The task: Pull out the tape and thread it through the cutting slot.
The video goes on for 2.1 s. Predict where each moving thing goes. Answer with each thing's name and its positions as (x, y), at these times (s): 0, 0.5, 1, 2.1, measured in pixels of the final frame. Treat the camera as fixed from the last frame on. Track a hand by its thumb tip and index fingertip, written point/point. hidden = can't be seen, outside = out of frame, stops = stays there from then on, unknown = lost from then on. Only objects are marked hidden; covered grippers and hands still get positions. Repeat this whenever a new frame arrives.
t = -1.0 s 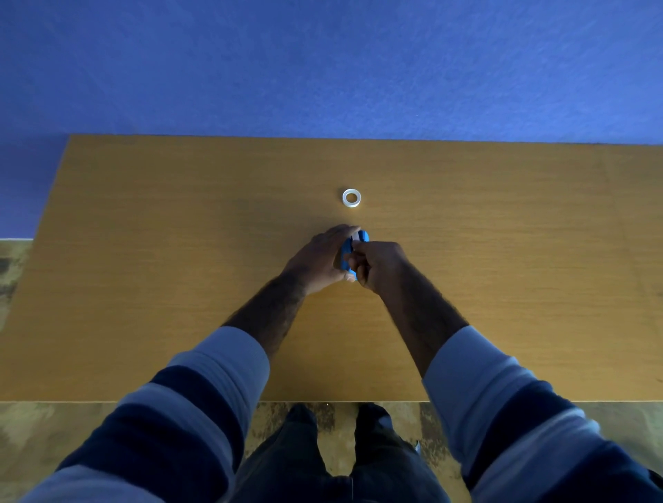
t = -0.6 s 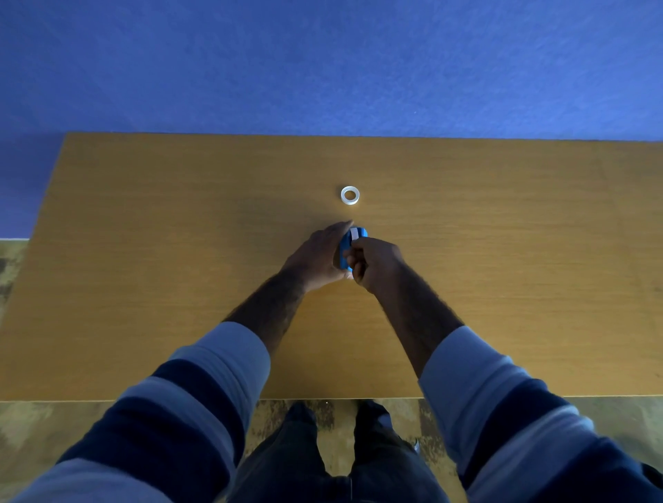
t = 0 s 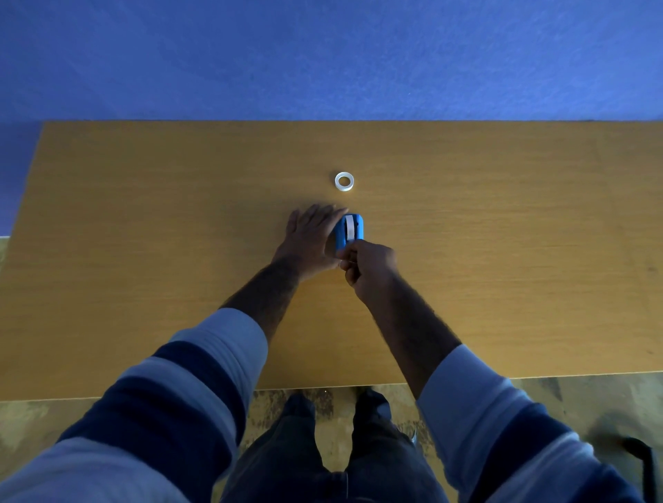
strip of clear adhesive tape: (350, 235) (351, 247) stops
right hand: (345, 256)/(342, 255) (348, 259)/(343, 260) (350, 259)/(346, 260) (354, 265)/(355, 275)

